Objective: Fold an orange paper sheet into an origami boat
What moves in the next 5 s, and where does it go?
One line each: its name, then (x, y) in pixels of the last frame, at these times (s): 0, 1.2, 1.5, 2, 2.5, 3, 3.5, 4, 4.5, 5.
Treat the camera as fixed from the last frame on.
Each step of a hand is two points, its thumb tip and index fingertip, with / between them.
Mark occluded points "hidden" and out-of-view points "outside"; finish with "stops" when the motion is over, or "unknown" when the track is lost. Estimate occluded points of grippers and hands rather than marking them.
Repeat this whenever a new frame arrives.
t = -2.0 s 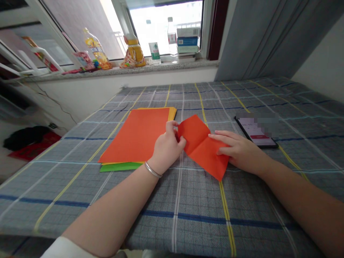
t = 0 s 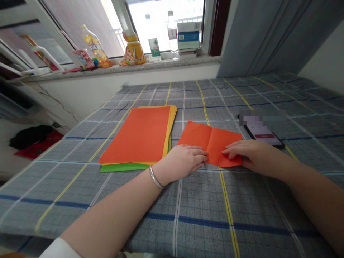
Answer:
left hand: (204, 165)/(208, 160) (203, 170)/(210, 164) (204, 168)/(214, 164) (207, 171)/(214, 161) (209, 175)/(215, 159) (206, 161)/(207, 158) (205, 166)/(209, 161) (202, 160)/(212, 153) (204, 162)/(211, 157) (205, 164)/(211, 158)
right hand: (237, 156)/(226, 159) (229, 146)/(237, 151) (226, 145)/(232, 150) (224, 144)/(229, 148) (225, 144)/(229, 145) (231, 159)/(224, 154) (235, 160)/(226, 161) (230, 146)/(232, 149) (224, 144)/(232, 149) (224, 143)/(231, 148)

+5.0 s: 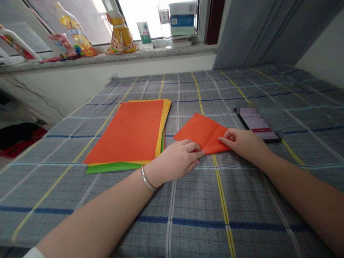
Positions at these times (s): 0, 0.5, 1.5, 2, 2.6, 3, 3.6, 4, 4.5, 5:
left hand: (200, 162)/(206, 155) (197, 164)/(206, 157) (193, 158)/(198, 157) (191, 161)/(198, 161) (194, 158)/(200, 154) (197, 162)/(202, 156) (196, 162)/(200, 158) (193, 157)/(197, 158) (198, 161)/(203, 155) (203, 164)/(210, 151)
right hand: (220, 139)/(227, 143) (219, 139)/(228, 144) (220, 139)/(228, 143) (222, 156)/(220, 157) (219, 143)/(227, 145) (221, 139)/(228, 145) stops

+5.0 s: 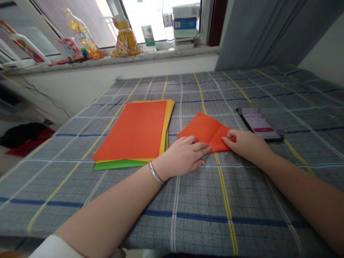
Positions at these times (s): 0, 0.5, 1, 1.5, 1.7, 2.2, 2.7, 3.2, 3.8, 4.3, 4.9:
left hand: (206, 162)/(212, 149) (205, 159)/(211, 149) (204, 158)/(210, 147) (200, 156)/(207, 152) (200, 156)/(208, 152) (203, 164)/(209, 150) (201, 164)/(210, 150) (200, 163)/(210, 150) (200, 164)/(210, 150) (199, 163)/(210, 150) (201, 161)/(209, 156)
right hand: (223, 138)/(230, 142) (224, 138)/(227, 135) (217, 151)/(214, 151) (216, 155)/(209, 154) (216, 154)/(209, 155) (220, 155)/(214, 156) (225, 155)/(223, 157) (239, 154)/(243, 159) (252, 143)/(261, 152) (222, 152)/(215, 151) (221, 155)/(216, 154)

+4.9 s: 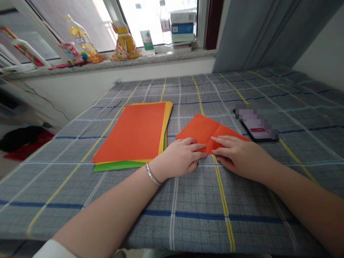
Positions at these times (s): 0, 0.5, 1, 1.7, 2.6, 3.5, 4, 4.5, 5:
folded orange paper sheet: (208, 134) (208, 135) (208, 134) (209, 134) (202, 132) (201, 133) (200, 133) (197, 129) (199, 131)
left hand: (199, 161)/(207, 156) (193, 160)/(200, 158) (194, 155)/(201, 152) (204, 155)/(205, 151) (201, 146)/(197, 147) (206, 150)/(201, 149) (202, 146)/(199, 149) (189, 136)/(190, 138) (194, 139)/(195, 140)
right hand: (219, 155)/(214, 154) (216, 155)/(212, 148) (217, 156)/(213, 144) (217, 153)/(218, 146) (220, 143)/(219, 148) (217, 146)/(212, 146) (221, 143)/(217, 145) (234, 138)/(233, 139) (226, 142)/(223, 141)

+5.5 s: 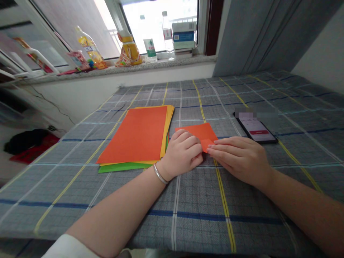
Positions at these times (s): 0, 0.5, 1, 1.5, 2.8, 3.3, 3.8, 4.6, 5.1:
folded orange paper sheet: (201, 137) (201, 136) (200, 134) (199, 132) (195, 104) (208, 139) (207, 143) (209, 147) (208, 143)
left hand: (201, 150)/(198, 154) (203, 150)/(202, 151) (192, 143)/(190, 146) (186, 140)/(184, 141) (175, 123)/(177, 125) (190, 145)/(193, 134) (188, 148)/(195, 143) (199, 161)/(204, 145) (196, 158)/(203, 145)
right hand: (216, 156)/(207, 154) (216, 154)/(207, 152) (218, 150)/(214, 149) (223, 143)/(219, 142) (228, 132)/(227, 118) (223, 138)/(230, 119) (232, 151)/(212, 142) (225, 161)/(213, 165) (218, 148)/(227, 154)

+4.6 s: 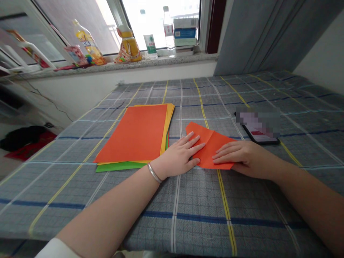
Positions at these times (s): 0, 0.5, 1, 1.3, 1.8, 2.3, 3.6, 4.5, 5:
right hand: (226, 162)/(214, 165) (219, 148)/(228, 154) (216, 147)/(226, 151) (218, 146)/(226, 151) (218, 146)/(226, 151) (218, 146)/(225, 150) (218, 146)/(220, 143) (209, 168)/(202, 166) (215, 166)/(211, 167)

